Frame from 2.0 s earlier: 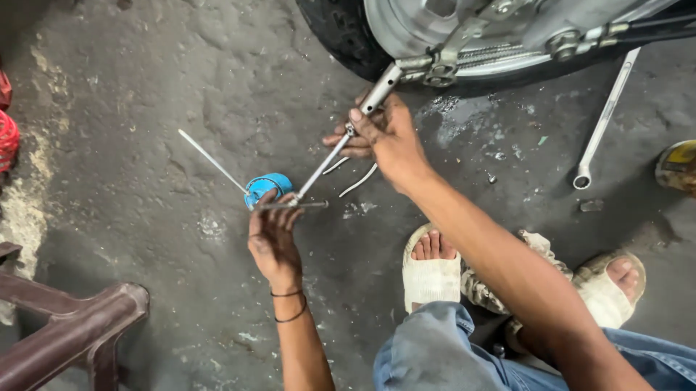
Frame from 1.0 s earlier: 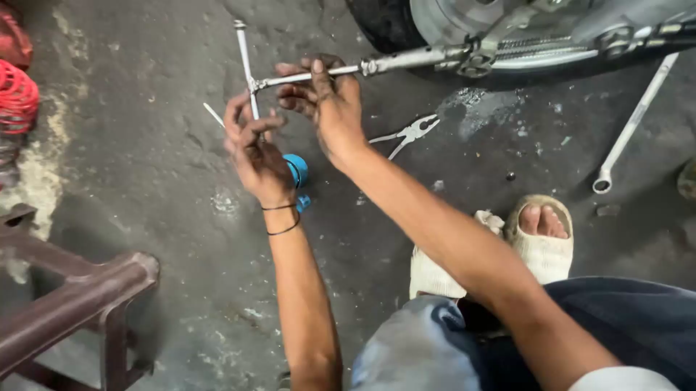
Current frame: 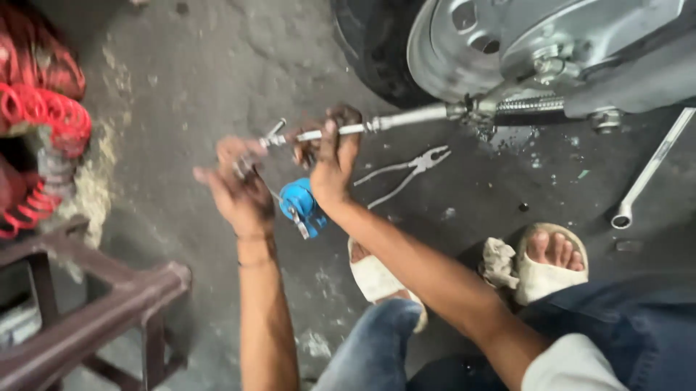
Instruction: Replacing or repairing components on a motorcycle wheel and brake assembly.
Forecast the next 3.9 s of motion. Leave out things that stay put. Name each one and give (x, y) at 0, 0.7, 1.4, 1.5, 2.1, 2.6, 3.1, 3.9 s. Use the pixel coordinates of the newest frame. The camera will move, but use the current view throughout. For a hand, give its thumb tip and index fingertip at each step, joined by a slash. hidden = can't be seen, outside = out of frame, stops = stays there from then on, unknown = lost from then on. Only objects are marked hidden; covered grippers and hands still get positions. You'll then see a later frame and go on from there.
steel T-handle socket wrench: (348, 129) (315, 108) (311, 125) (321, 126) (317, 124) (316, 116) (317, 124) (316, 128)
left hand: (195, 168)/(248, 146) (188, 156)/(243, 154) (182, 143)/(235, 138) (179, 146)/(236, 145) (174, 150)/(232, 153) (156, 131)/(208, 133) (197, 156)/(257, 148) (194, 178)/(252, 174)
right hand: (330, 121)/(326, 115) (271, 105)/(286, 93) (276, 116)/(288, 105) (283, 116)/(294, 107) (287, 111)/(299, 100) (291, 118)/(299, 110) (294, 118)/(302, 108) (300, 119)/(305, 111)

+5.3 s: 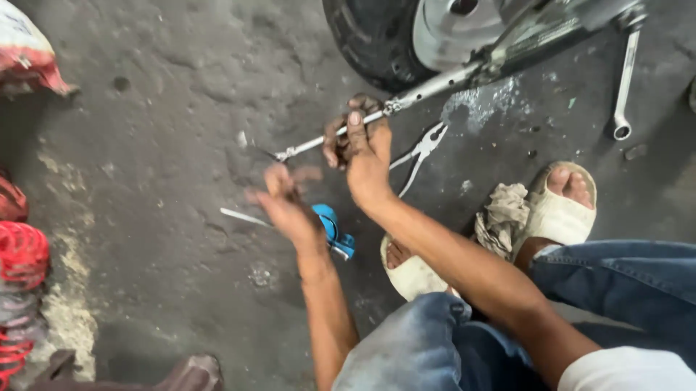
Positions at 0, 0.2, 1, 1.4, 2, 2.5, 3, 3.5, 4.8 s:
left hand: (250, 193)/(291, 167) (227, 162)/(262, 150) (277, 150)/(276, 147) (273, 162)/(272, 138) (291, 167)/(293, 141) (262, 173)/(246, 140) (280, 175)/(269, 142) (289, 171)/(291, 146) (287, 172)/(288, 148)

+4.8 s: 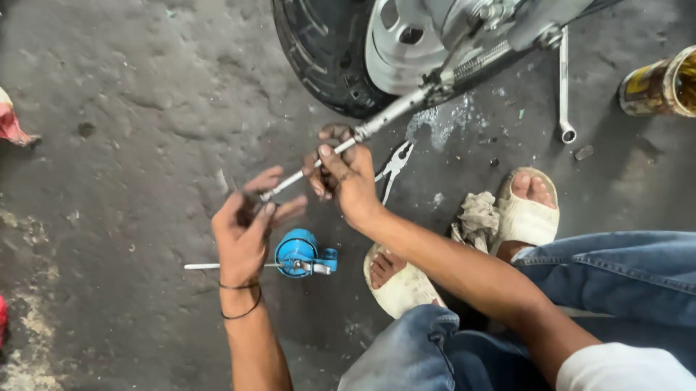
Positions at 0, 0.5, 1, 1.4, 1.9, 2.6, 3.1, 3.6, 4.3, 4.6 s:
left hand: (269, 204)/(269, 181) (266, 206)/(271, 192) (239, 196)/(226, 168) (264, 196)/(258, 173) (237, 208)/(221, 185) (239, 194)/(219, 162) (262, 193)/(257, 182) (250, 187)/(241, 161) stops
right hand: (324, 147)/(323, 136) (327, 144)/(325, 134) (327, 145)/(327, 135) (329, 142)/(330, 133) (330, 141)/(330, 131) (331, 139)/(329, 132) (327, 143)/(326, 136) (330, 142)/(329, 134) (347, 129)/(338, 128) (350, 127)/(341, 126)

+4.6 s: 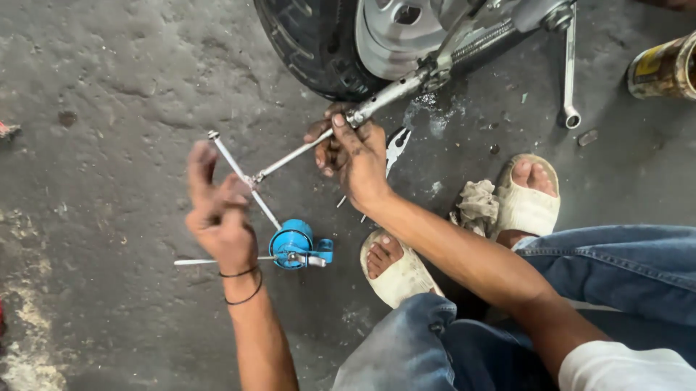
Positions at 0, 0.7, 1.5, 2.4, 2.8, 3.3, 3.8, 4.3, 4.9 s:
steel T-handle socket wrench: (333, 131) (334, 130) (334, 128) (330, 134) (336, 126) (325, 125) (317, 145) (293, 154) (264, 168)
left hand: (238, 179)/(228, 150) (220, 178)/(228, 160) (262, 186)/(257, 161) (273, 161)/(280, 137) (276, 157)/(268, 154) (173, 164)/(189, 135) (210, 168)/(196, 145) (206, 174)/(205, 150) (158, 212)/(138, 186)
right hand: (338, 118)/(329, 116) (340, 117)/(336, 119) (340, 117)/(339, 112) (332, 120)/(332, 117) (335, 115)/(332, 114) (316, 144)/(316, 139) (529, 52)/(478, 60) (495, 19)/outside (415, 28)/outside

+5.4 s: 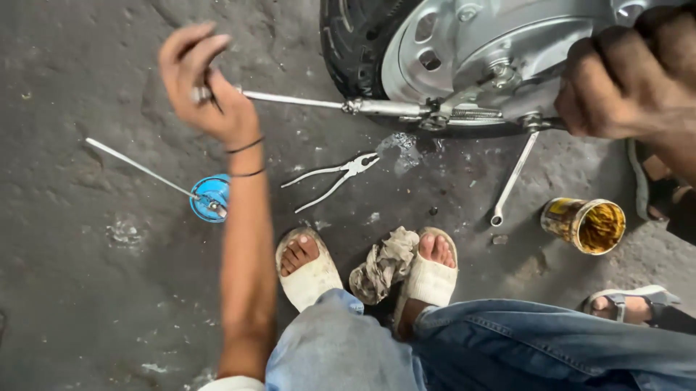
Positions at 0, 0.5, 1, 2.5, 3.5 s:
steel T-handle socket wrench: (321, 104) (329, 109) (329, 107) (332, 126) (340, 105)
left hand: (196, 45)/(208, 16) (260, 61)/(290, 44) (212, 59)/(225, 32) (246, 71)/(263, 44) (216, 65)/(243, 16)
right hand: (561, 75)/(597, 42) (561, 84)/(591, 65) (575, 81)/(607, 73) (563, 114)/(593, 97) (585, 109)/(602, 99)

